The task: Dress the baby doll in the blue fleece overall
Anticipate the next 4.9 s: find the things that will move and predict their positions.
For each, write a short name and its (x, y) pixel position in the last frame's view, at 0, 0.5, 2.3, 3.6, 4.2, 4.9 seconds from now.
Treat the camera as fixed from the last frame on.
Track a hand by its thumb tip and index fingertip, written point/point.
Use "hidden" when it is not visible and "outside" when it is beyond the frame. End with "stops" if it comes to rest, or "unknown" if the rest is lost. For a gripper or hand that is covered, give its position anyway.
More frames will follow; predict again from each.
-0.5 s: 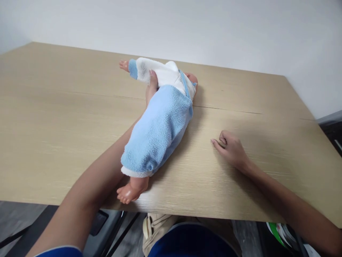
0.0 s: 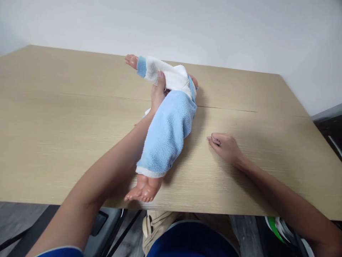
baby doll: hidden (187, 112) (199, 123) outside outside outside
blue fleece overall: hidden (183, 136) (196, 140) outside outside outside
right hand: (209, 139)/(221, 144) (214, 141)/(223, 143) (218, 119)/(218, 115) outside outside (203, 229)/(194, 224)

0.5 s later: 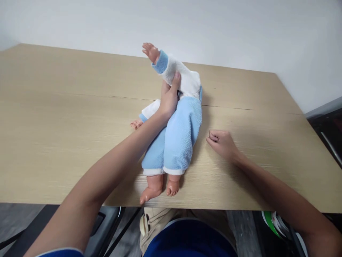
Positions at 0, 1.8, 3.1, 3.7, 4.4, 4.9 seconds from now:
baby doll: (183, 111) (194, 121) outside outside outside outside
blue fleece overall: (179, 134) (192, 138) (219, 254) outside outside (220, 254)
left hand: (180, 71)/(182, 70) (181, 103)/(178, 107) (165, 251)/(175, 235) outside (169, 245)/(171, 232) (169, 250)/(163, 248)
right hand: (210, 139)/(219, 141) (213, 116)/(213, 113) outside outside (199, 226)/(191, 222) (178, 211)/(178, 208)

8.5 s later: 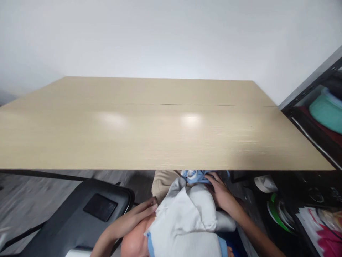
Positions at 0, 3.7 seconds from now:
baby doll: (192, 214) (186, 116)
left hand: (157, 207)/(159, 203) (178, 83)/(190, 87)
right hand: (206, 184)/(202, 177) (208, 119)/(208, 119)

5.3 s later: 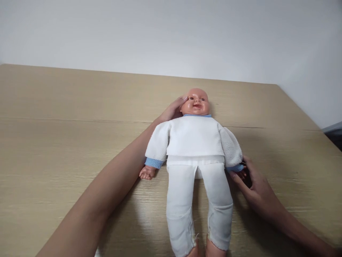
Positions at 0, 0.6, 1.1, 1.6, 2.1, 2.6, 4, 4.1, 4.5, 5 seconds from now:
baby doll: (196, 153) (196, 154) (199, 165) stops
blue fleece overall: hidden hidden hidden outside (218, 252) outside hidden hidden (211, 144) (203, 164)
right hand: (230, 171)/(230, 158) (229, 169)/(230, 158) (229, 174)/(236, 146) (280, 249)/(283, 228) (246, 247)/(237, 227) outside unknown

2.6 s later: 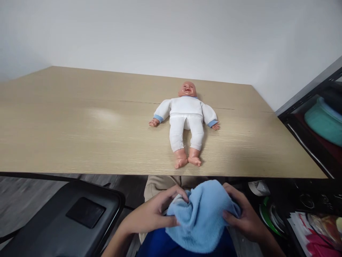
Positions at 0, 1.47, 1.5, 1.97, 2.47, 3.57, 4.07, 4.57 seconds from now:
blue fleece overall: (203, 216) (201, 91) (202, 91) (184, 88) (183, 102) (182, 96) (176, 93) (193, 104)
left hand: (183, 224)/(187, 204) (204, 73)/(198, 73) (206, 74)/(200, 73) (177, 62)/(184, 69) (189, 75)/(193, 83) (182, 70)/(183, 63) (193, 63)/(190, 54) (178, 93)/(177, 93)
right hand: (219, 215)/(215, 201) (199, 63)/(207, 48) (199, 62)/(208, 46) (199, 84)/(201, 58) (191, 77)/(193, 74) (216, 56)/(215, 63) (191, 103)/(192, 99) (202, 75)/(204, 79)

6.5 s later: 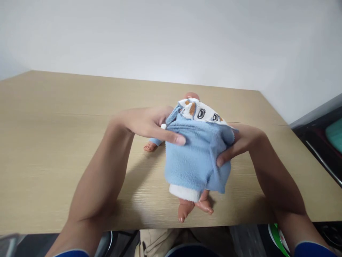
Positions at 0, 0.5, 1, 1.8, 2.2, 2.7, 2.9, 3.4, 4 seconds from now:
blue fleece overall: (198, 150) (203, 144) (202, 129) (197, 176) (194, 168) (193, 164) (192, 181) (187, 191) (183, 175)
right hand: (221, 172)/(200, 155) (255, 189)/(208, 167) (226, 151)/(192, 123) (199, 184)/(196, 180) (198, 170)/(200, 170) (198, 165)/(203, 164) (198, 186)/(206, 186) (193, 196)/(190, 177) (192, 184)/(185, 170)

